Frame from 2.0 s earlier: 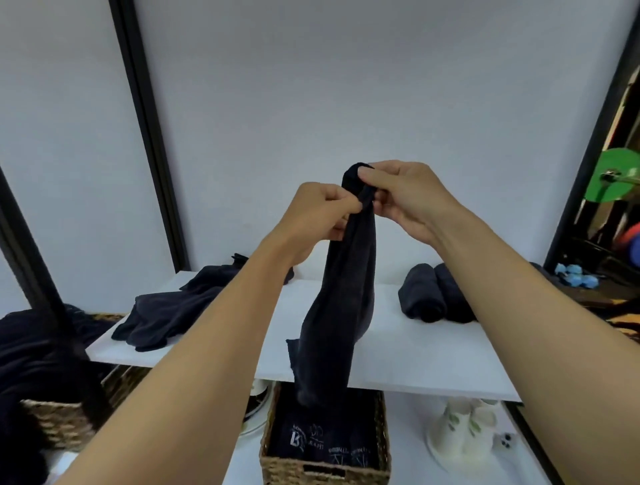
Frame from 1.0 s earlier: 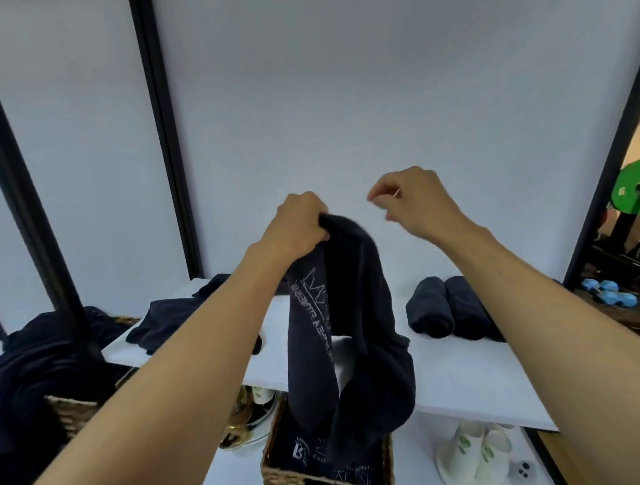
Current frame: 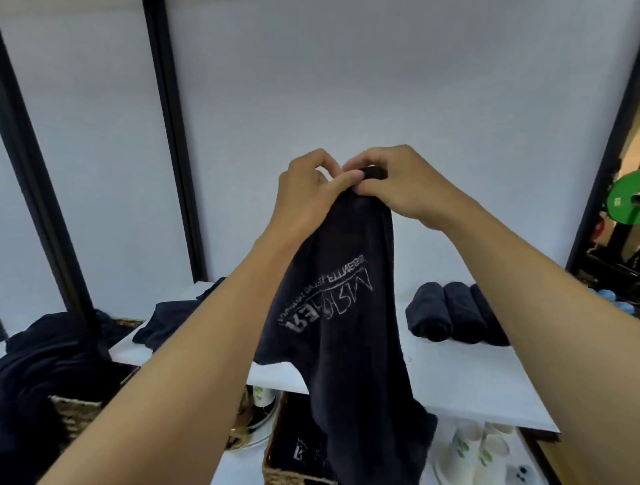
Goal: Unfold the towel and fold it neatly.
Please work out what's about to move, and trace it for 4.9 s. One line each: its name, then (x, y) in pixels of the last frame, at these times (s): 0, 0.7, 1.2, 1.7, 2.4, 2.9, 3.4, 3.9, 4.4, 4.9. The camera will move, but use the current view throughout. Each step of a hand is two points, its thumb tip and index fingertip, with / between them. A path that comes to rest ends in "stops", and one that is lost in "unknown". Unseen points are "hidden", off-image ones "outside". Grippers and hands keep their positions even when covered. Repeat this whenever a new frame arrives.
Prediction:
dark navy towel with white logo: (350, 325) (293, 312) (304, 312) (332, 296) (361, 179) (337, 221) (331, 369) (353, 351) (345, 339) (337, 349)
left hand: (361, 171)/(343, 181) (335, 209)/(323, 204) (278, 212)/(279, 207) (244, 211)/(245, 210) (266, 11)/outside (194, 95)/(206, 86) (269, 292)/(269, 290) (326, 289)/(320, 274) (285, 353)/(271, 354) (254, 355)/(253, 361)
right hand: (354, 185)/(339, 173) (342, 232)/(329, 221) (368, 244)/(371, 252) (396, 191)/(399, 203) outside (489, 106)/(476, 101) (425, 322)/(422, 326) (411, 297)/(414, 285) (406, 389)/(429, 382) (445, 371)/(440, 381)

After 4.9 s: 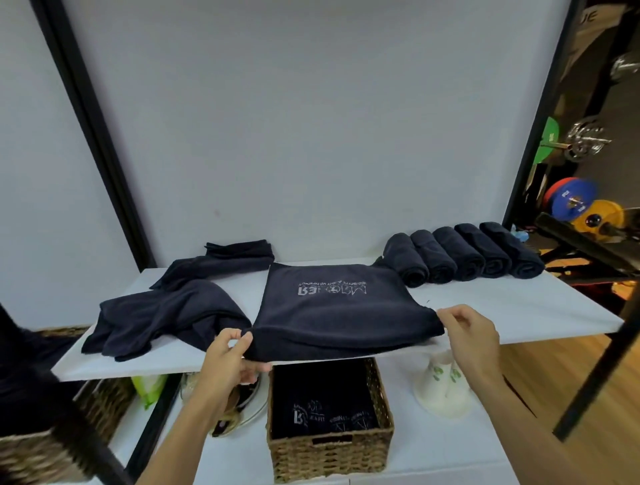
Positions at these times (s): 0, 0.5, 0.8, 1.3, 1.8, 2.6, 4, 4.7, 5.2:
dark navy towel with white logo: (338, 312) (336, 321) (334, 324) (337, 331) (334, 301) (313, 157) (321, 296) (331, 299) (331, 311)
left hand: (248, 336)/(248, 343) (249, 353)/(249, 362) (244, 353)/(246, 360) (239, 355)/(241, 364) (227, 273)/(227, 273) (219, 102)/(216, 108) (260, 265)/(260, 267) (270, 323)/(276, 310) (328, 307)/(326, 301)
right hand: (441, 312)/(439, 322) (419, 351)/(432, 351) (418, 345)/(426, 355) (423, 349)/(427, 342) (438, 255)/(436, 265) (399, 98)/(398, 98) (378, 260)/(382, 258) (347, 280)/(351, 274) (368, 320)/(379, 306)

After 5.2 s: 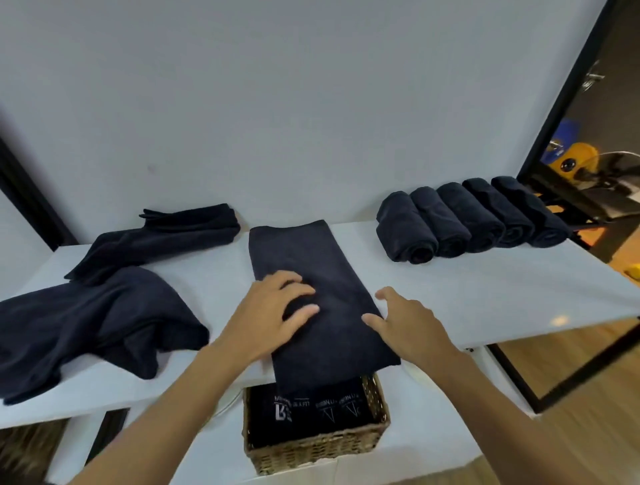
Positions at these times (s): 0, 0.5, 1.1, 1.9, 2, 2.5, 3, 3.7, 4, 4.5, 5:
dark navy towel with white logo: (318, 305) (304, 301) (311, 303) (303, 288) (302, 287) (297, 270) (294, 257) (279, 241) (276, 234) (343, 219) (373, 225)
left hand: (315, 307)/(311, 292) (295, 358)/(304, 347) (280, 331)/(288, 330) (286, 313)/(280, 304) (284, 336)/(276, 304) (268, 273)/(268, 273) (268, 264)/(269, 262) (263, 233)/(262, 243) (256, 215)/(245, 232) (335, 194)/(315, 195) (364, 212)/(359, 213)
right hand: (366, 313)/(378, 292) (351, 369)/(345, 351) (355, 334)/(344, 333) (341, 322)/(338, 302) (341, 322)/(335, 298) (327, 287)/(325, 271) (314, 246)/(315, 249) (299, 233)/(301, 228) (294, 240)/(298, 227) (341, 211)/(352, 213) (381, 219)/(379, 223)

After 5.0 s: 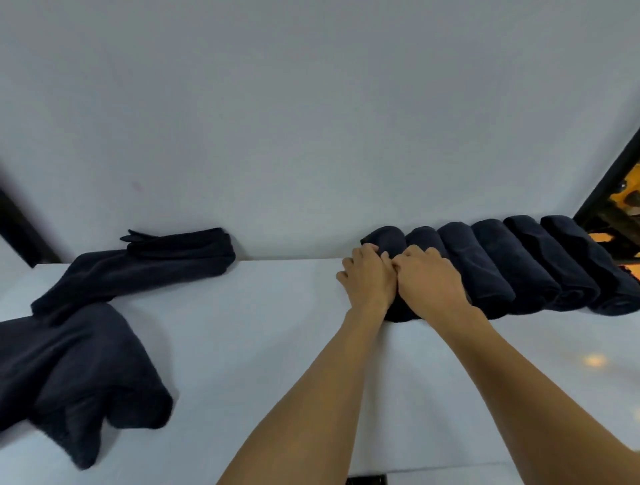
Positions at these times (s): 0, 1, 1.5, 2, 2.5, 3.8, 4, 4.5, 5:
dark navy towel with white logo: (80, 375) (25, 395) (227, 354) (330, 327) (236, 204) (232, 384) (245, 364) (235, 371) (278, 387)
left hand: (381, 253)/(375, 252) outside (56, 93)/(54, 113) (166, 270)/(125, 302) (13, 34)/(20, 34) (92, 333)/(96, 323) (135, 318)/(132, 316) (186, 407)/(191, 343) (171, 307)/(201, 290)
right hand: (401, 264)/(398, 268) (49, 287)/(43, 292) (265, 21)/(245, 30) outside (410, 40)/(393, 45) (353, 305)/(355, 305) (339, 298)/(344, 292) (265, 329)/(274, 301) (326, 382)/(337, 361)

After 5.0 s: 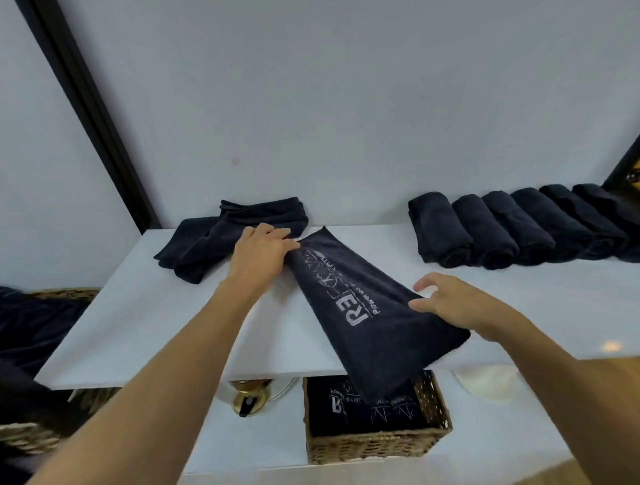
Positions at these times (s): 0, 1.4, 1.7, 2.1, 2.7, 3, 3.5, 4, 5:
dark navy towel with white logo: (368, 310) (363, 428) (368, 419) (374, 397) (377, 372) (373, 357) (365, 321) (382, 294) (352, 240)
left hand: (277, 252)/(296, 240) (346, 399)/(342, 390) (349, 362)/(345, 368) (326, 344)/(328, 346) (327, 380)/(328, 367) (325, 342)/(328, 331) (324, 356)/(312, 324) (332, 303)/(326, 281) (332, 246)/(308, 261)
right hand: (408, 303)/(412, 292) (435, 356)/(428, 340) (374, 410)/(370, 346) (409, 358)/(396, 348) (397, 354)/(396, 335) (389, 353)/(379, 338) (381, 344)/(381, 321) (374, 290)/(381, 286) (358, 266)/(359, 253)

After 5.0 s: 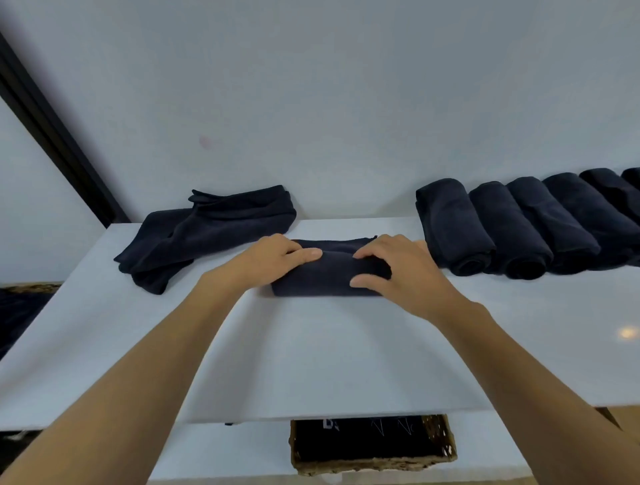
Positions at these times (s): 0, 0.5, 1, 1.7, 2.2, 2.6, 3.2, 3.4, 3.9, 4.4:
dark navy towel with white logo: (330, 269) (315, 246) (336, 225) (416, 225) (418, 229) (420, 231) stops
dark navy towel with white logo: (205, 233) (205, 233) (205, 233) (205, 233) (213, 225) (197, 228) (255, 112) (299, 156) (248, 207) (270, 176)
left hand: (319, 250)/(290, 269) (314, 236)/(304, 243) (335, 229)/(323, 248) (409, 225)/(413, 223) (197, 209)/(192, 197) (192, 169)/(193, 175) outside outside outside (122, 73)/(113, 76)
right hand: (350, 278)/(351, 260) (336, 242)/(338, 233) (338, 218)/(352, 230) (418, 214)/(417, 222) (235, 195)/(219, 189) (209, 171)/(203, 175) outside outside outside outside

